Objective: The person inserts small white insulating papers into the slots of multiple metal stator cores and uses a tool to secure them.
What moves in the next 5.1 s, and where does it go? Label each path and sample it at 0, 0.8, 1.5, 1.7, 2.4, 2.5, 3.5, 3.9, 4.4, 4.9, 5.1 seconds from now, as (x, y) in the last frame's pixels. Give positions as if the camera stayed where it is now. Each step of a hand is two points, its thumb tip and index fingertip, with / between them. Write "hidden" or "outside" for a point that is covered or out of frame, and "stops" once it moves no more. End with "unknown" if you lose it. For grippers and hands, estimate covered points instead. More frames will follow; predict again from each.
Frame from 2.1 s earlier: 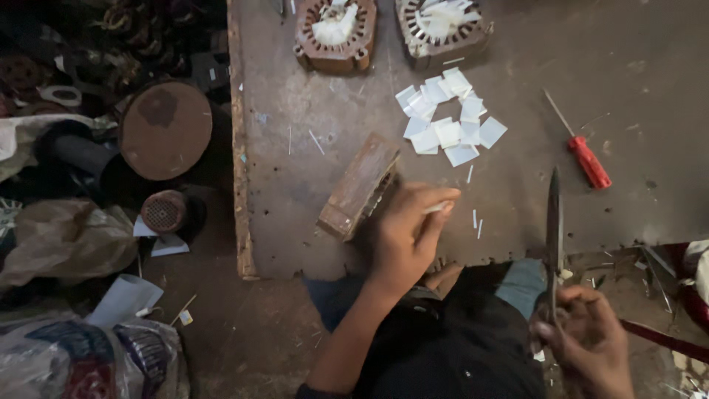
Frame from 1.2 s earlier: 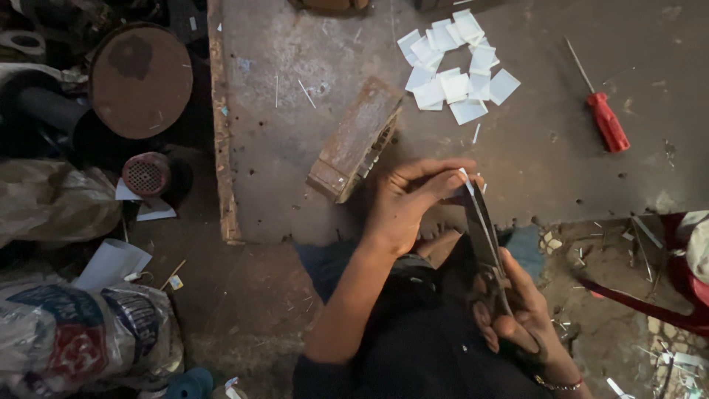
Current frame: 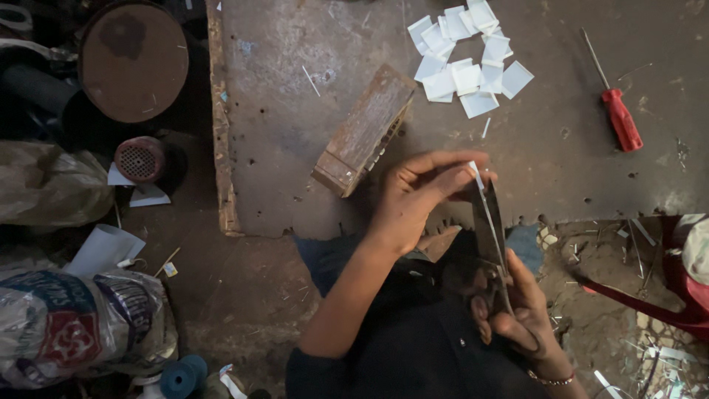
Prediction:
large metal scissors: (496, 257) (497, 251) (514, 242) (495, 243) (488, 236) (488, 236) (484, 240) stops
small white insulating paper: (475, 173) (487, 181) (472, 166) (476, 171) (477, 177) (477, 177) (473, 176) stops
left hand: (463, 175)/(478, 158) (472, 178)/(487, 162) (464, 168)/(471, 159) (469, 170)/(475, 164) (476, 176)/(480, 176) (476, 177)/(480, 175) (472, 172)/(474, 175) (472, 174)/(473, 178) (472, 175)/(473, 181) (469, 173)/(469, 180) (469, 172)/(468, 178)
right hand: (503, 329)/(508, 252) (486, 313)/(511, 243) (491, 295)/(531, 232) (481, 305)/(505, 231) (470, 297)/(498, 226) (467, 295)/(499, 227) (469, 304)/(496, 231) (463, 296)/(498, 232) (459, 287)/(495, 230) (464, 299)/(493, 237) (461, 295)/(493, 234)

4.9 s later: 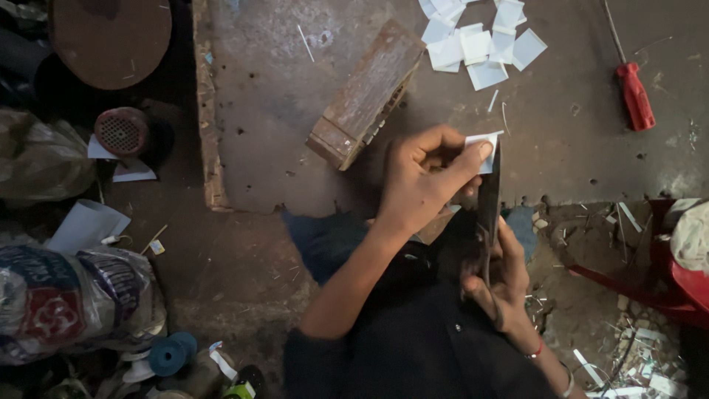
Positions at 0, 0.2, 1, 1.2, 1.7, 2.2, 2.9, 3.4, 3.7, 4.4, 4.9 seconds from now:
large metal scissors: (487, 224) (486, 222) (485, 222) (484, 222) (487, 225) (489, 221) (486, 220) (481, 225) (594, 170) (597, 127) (597, 127)
small white insulating paper: (481, 153) (482, 152) (483, 155) (484, 155) (486, 163) (489, 161) (489, 164) (489, 165) (482, 155) (520, 227) (489, 221)
left hand: (483, 150)/(482, 158) (483, 150)/(480, 157) (484, 154)/(483, 162) (484, 153)/(483, 162) (487, 160)/(486, 165) (490, 161)/(490, 165) (491, 160)/(491, 164) (492, 162)/(491, 167) (481, 159)/(492, 143) (475, 216)/(475, 209) (467, 226)/(476, 201)
right hand: (467, 283)/(499, 220) (464, 278)/(500, 217) (457, 275)/(500, 214) (453, 273)/(498, 217) (455, 267)/(501, 215) (455, 266)/(504, 215) (451, 266)/(497, 212) (449, 257)/(496, 209) (542, 241)/(603, 190) (528, 228)/(532, 229) (491, 227)/(509, 205)

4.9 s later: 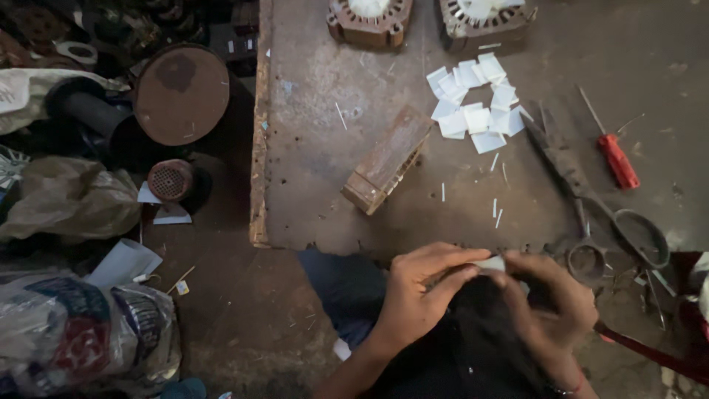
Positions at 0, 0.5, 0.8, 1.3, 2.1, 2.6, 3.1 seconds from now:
small white insulating paper: (492, 264) (491, 278) (462, 275) hidden hidden hidden hidden
left hand: (473, 268)/(479, 246) (481, 290)/(482, 271) (463, 275)/(451, 265) (343, 123)/(345, 119) (376, 139)/(380, 138) (372, 152)/(376, 140) (371, 151)/(377, 140)
right hand: (496, 270)/(509, 250) (510, 274)/(511, 265) (474, 287)/(471, 266) (425, 177)/(417, 167) (427, 170)/(436, 158) (421, 168)/(439, 162) (425, 166)/(433, 158)

